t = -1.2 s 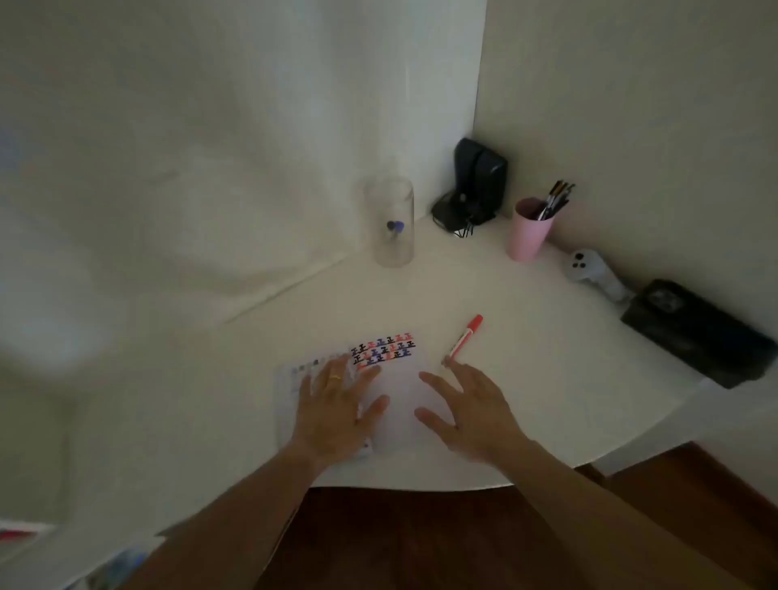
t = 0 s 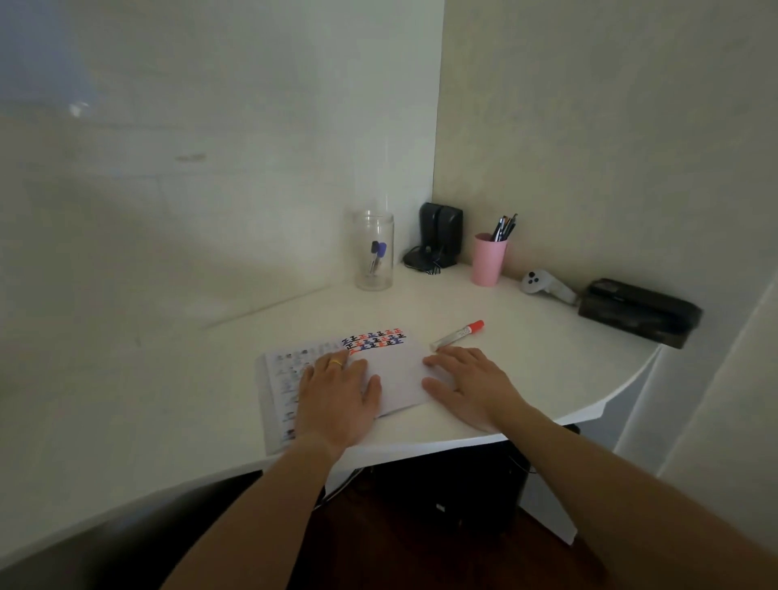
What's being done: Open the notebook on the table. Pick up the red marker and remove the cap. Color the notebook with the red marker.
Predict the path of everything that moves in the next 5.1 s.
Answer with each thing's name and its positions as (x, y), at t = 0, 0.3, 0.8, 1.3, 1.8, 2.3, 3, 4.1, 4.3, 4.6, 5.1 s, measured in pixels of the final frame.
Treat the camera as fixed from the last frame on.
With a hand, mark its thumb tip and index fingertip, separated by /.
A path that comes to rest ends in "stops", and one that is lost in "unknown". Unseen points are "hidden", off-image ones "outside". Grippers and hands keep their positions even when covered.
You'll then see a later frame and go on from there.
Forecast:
red marker with white barrel: (456, 336) (453, 340) (423, 293) (407, 317) (413, 311) (412, 308) (441, 313) stops
red marker cap: (475, 326) (462, 318) (439, 303) (407, 342) (381, 324) (386, 326) (352, 337) stops
left hand: (373, 378)/(360, 374) (373, 379)/(366, 369) (376, 368)/(366, 351) (388, 342)/(369, 335) (383, 316)/(379, 319) (385, 312)/(376, 336) (362, 329)/(359, 332) stops
right hand: (427, 381)/(426, 362) (479, 342)/(451, 312) (417, 295)/(414, 285) (400, 302)/(400, 313) (393, 313)/(388, 310) (393, 301)/(388, 315) (418, 318)/(416, 318) (417, 322)/(417, 325) stops

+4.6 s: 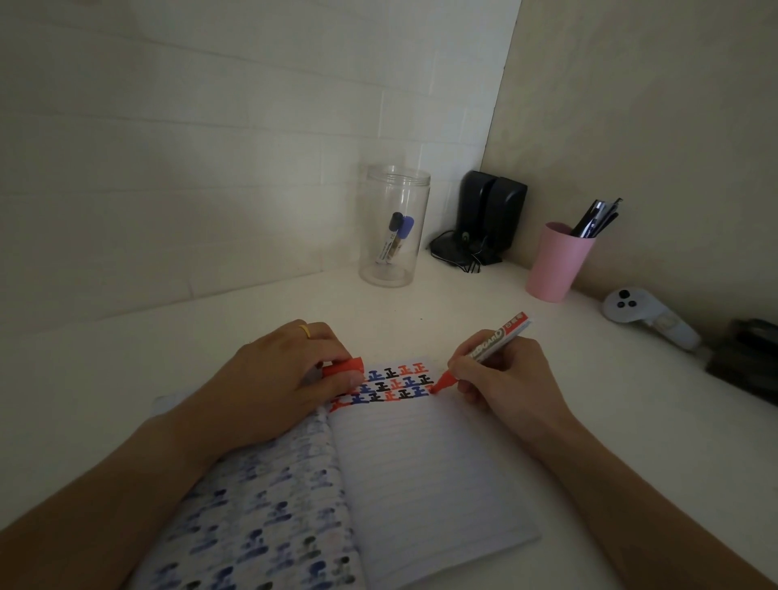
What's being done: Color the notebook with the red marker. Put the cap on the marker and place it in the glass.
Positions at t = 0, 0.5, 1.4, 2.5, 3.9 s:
red marker with white barrel: (484, 350) (491, 346) (433, 306) (402, 331) (448, 123)
red marker cap: (344, 367) (344, 367) (328, 318) (343, 320) (477, 108)
left hand: (362, 370)/(355, 370) (361, 370)/(355, 370) (325, 325)/(343, 307) (336, 310)/(344, 314) (338, 351)/(337, 344)
right hand: (457, 366)/(451, 369) (457, 355)/(458, 365) (432, 304)/(425, 301) (402, 333)/(387, 321) (463, 120)/(468, 107)

